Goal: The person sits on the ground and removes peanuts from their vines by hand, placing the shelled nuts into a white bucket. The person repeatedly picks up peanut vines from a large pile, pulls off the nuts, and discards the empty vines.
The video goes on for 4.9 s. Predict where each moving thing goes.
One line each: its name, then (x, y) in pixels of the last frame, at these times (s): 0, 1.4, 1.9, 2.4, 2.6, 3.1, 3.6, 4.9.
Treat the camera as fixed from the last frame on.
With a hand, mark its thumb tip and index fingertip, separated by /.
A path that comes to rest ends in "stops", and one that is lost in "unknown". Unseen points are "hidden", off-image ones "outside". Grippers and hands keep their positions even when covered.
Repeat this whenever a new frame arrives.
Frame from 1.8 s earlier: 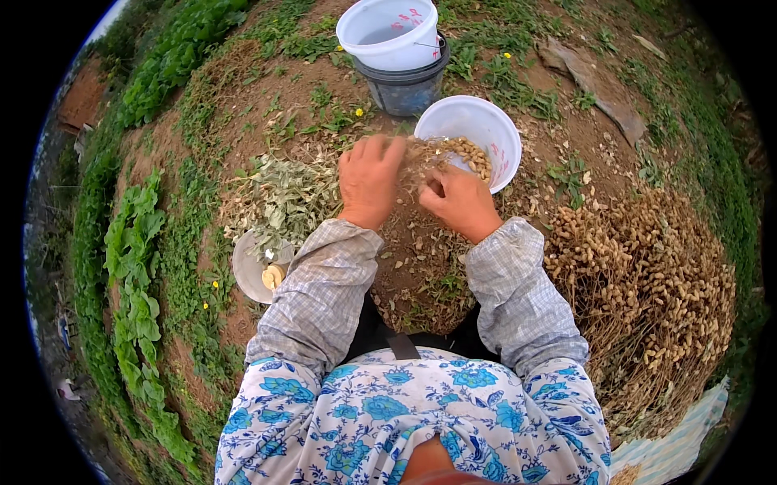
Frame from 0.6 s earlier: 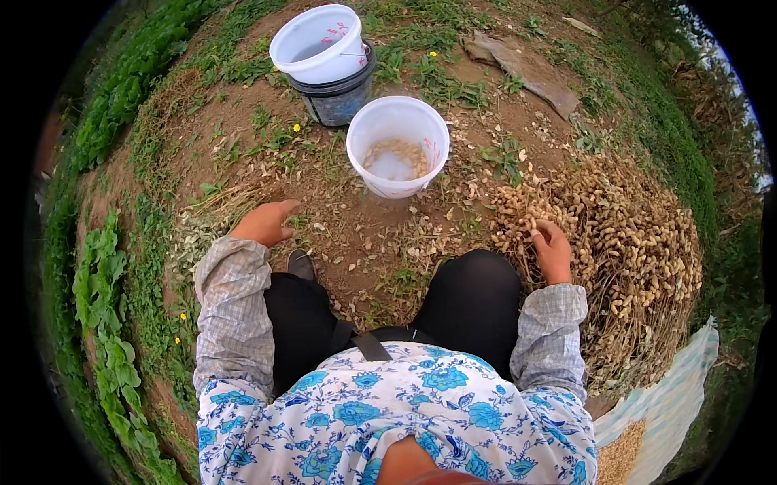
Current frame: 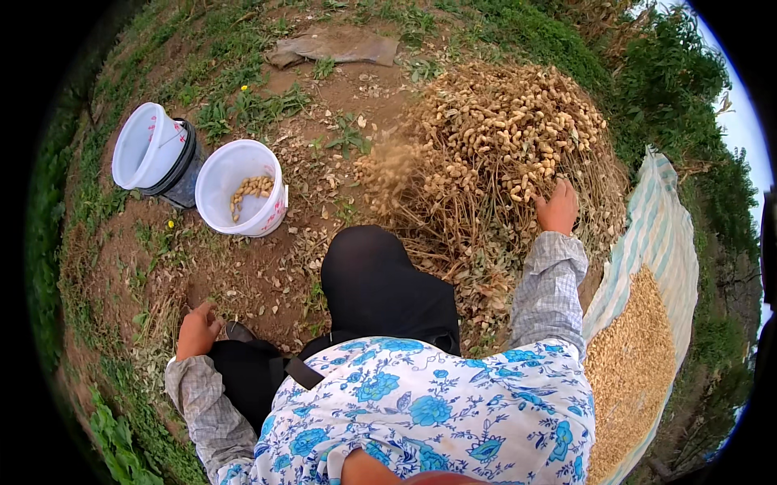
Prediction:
peanut vine with a small pod cluster: hidden hidden hidden hidden (434, 212) (417, 178) (373, 112) (204, 247)
bushy peanut vine with many pods: (540, 206) (475, 218) (531, 174) (490, 180) (490, 178) (490, 178) hidden hidden
left hand: (220, 325)/(214, 305) (224, 328)/(217, 309) (220, 331)/(214, 315) (220, 333)/(214, 318) (223, 330)/(216, 313) (223, 331)/(215, 316) (219, 306)/(212, 290) (216, 250)/(198, 247)
right hand: (544, 192)/(561, 179) (469, 213)/(472, 199) (537, 174)/(550, 160) (471, 193)/(486, 169) (432, 240)/(434, 216) (428, 182)/(430, 154) (374, 102)/(398, 70) (201, 227)/(205, 210)

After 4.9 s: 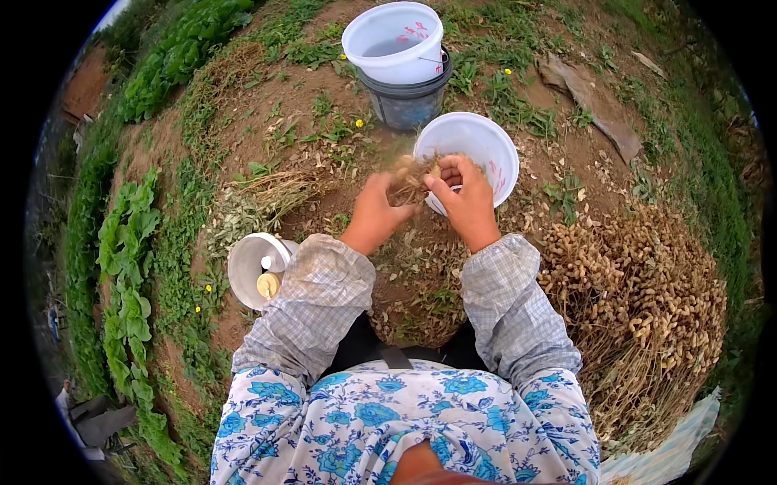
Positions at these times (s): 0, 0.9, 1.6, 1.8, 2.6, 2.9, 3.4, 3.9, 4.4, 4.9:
peanut vine with a small pod cluster: (410, 194) (408, 198) (408, 205) (406, 207) (407, 208) (409, 209) (407, 211) (418, 213) (417, 210) (402, 213)
left hand: (418, 207)/(400, 186) (417, 203)/(408, 181) (418, 205)/(413, 180) (415, 204)/(412, 181) (415, 201)/(410, 180) (411, 192)/(411, 170) (413, 201)/(411, 175) (425, 211)/(428, 182) (424, 211)/(428, 184) (396, 197)/(404, 167)
right hand: (428, 179)/(442, 165) (428, 187)/(442, 176) (442, 178)/(446, 175) (477, 155)/(488, 147) (479, 161)/(485, 158) (434, 179)/(432, 176) (466, 162)/(466, 157) (468, 166)/(461, 157) (438, 191)/(445, 174) (430, 206)/(431, 182)

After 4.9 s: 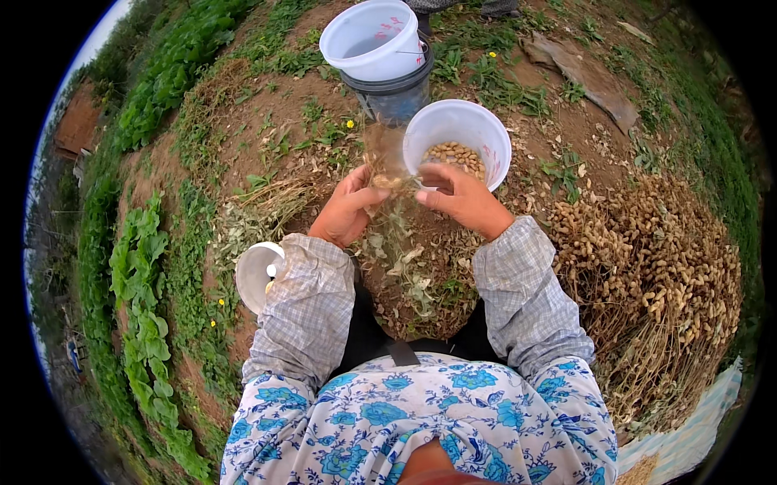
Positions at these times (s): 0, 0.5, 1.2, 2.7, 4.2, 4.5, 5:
peanut vine with a small pod cluster: (393, 206) (406, 189) (392, 195) (402, 201) (280, 175) (271, 197) (271, 197)
left hand: (384, 191)/(391, 160) (413, 189)/(403, 161) (407, 188)/(396, 171) (415, 211)/(418, 184) (314, 163)/(309, 135) (328, 200)/(322, 165) (369, 264)/(376, 241)
right hand: (421, 196)/(421, 172) (410, 198)/(420, 176) (408, 184)/(423, 175) (431, 172)/(428, 181) (471, 164)/(471, 147) (471, 181)/(471, 165) (646, 292)/(657, 284)

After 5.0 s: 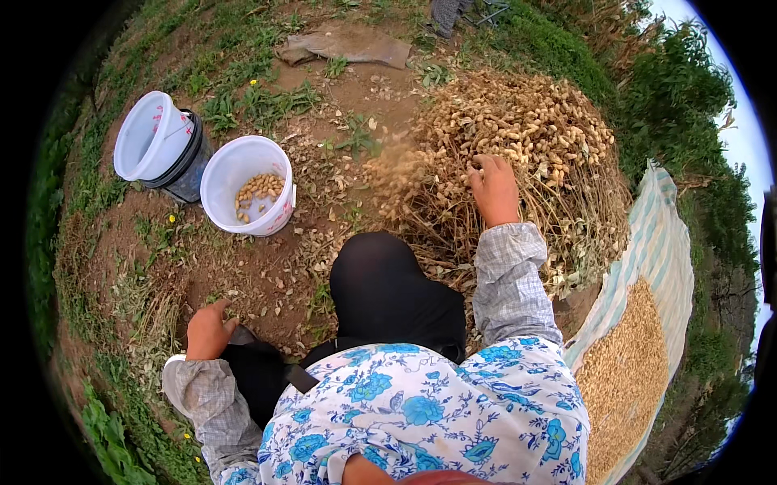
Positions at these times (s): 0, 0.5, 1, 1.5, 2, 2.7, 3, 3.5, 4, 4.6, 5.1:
bushy peanut vine with many pods: (516, 182) (518, 188) (533, 178) (407, 48) (149, 244) (173, 244) (194, 239) (190, 240) (185, 244) (190, 241) (185, 245)
left hand: (234, 320)/(227, 298) (237, 319)/(230, 300) (239, 321)/(231, 302) (237, 307)/(230, 288) (173, 268)/(188, 242) (182, 256)/(177, 244) (200, 257)/(195, 243) (196, 251)/(191, 240) (194, 255)/(187, 243) (189, 246)/(182, 235) (201, 246)/(178, 222)
right hand: (471, 173)/(478, 160) (510, 206)/(531, 184) (548, 186)/(557, 168) (450, 52)/(457, 12) (183, 241)/(156, 202) (209, 204)/(210, 195) (218, 229)/(223, 227) (233, 187)/(233, 199) (246, 170)/(251, 178) (212, 252)/(213, 239) (208, 285)/(197, 252)

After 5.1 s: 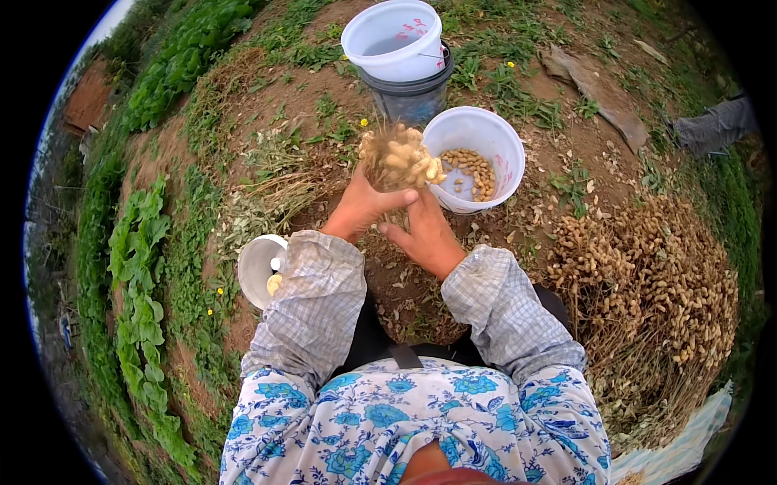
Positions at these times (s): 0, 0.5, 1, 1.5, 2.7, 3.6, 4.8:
bushy peanut vine with many pods: (401, 176) (397, 173) (403, 172) (402, 172) (383, 166) (397, 172) (396, 173)
left hand: (419, 193)/(400, 144) (411, 185)/(386, 147) (407, 196)/(383, 162) (403, 197)/(383, 160) (383, 185)/(357, 152) (398, 189)/(375, 159) (395, 187)/(369, 156)
right hand: (387, 224)/(398, 186) (414, 213)/(418, 188) (425, 186)/(439, 157) (428, 186)/(434, 159) (467, 159)/(480, 132) (433, 193)/(435, 186) (425, 191)/(436, 176)

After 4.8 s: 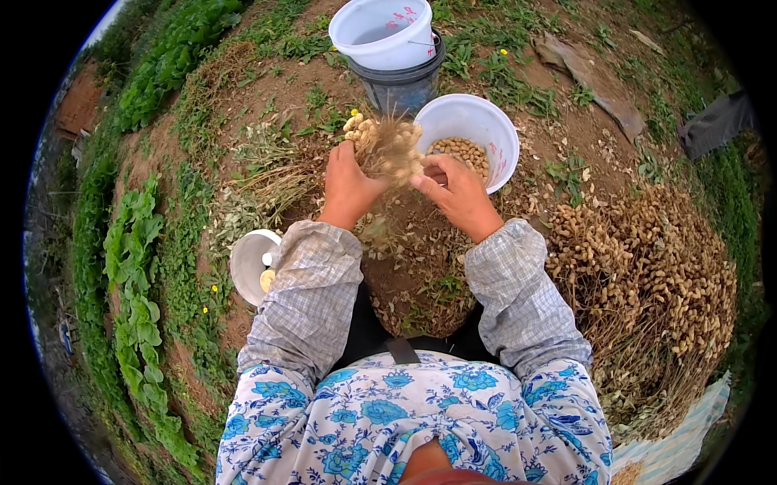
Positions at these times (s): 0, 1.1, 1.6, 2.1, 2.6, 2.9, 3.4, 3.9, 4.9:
bushy peanut vine with many pods: (386, 164) (393, 163) (364, 155) (392, 161) (389, 159) (398, 160) (368, 151) (391, 159) (391, 159)
left hand: (386, 178)/(359, 147) (400, 184)/(373, 149) (373, 166)/(342, 145) (397, 172)/(368, 148) (396, 173)/(363, 152) (399, 177)/(375, 154) (379, 163)/(343, 142) (406, 170)/(378, 138) (400, 173)/(384, 143)
right hand: (416, 181)/(427, 165) (411, 180)/(410, 182) (443, 176)/(447, 166) (403, 188)/(415, 183) (408, 176)/(405, 177) (406, 173)/(410, 188) (417, 176)/(425, 181) (414, 172)/(428, 139) (420, 167)/(423, 157)

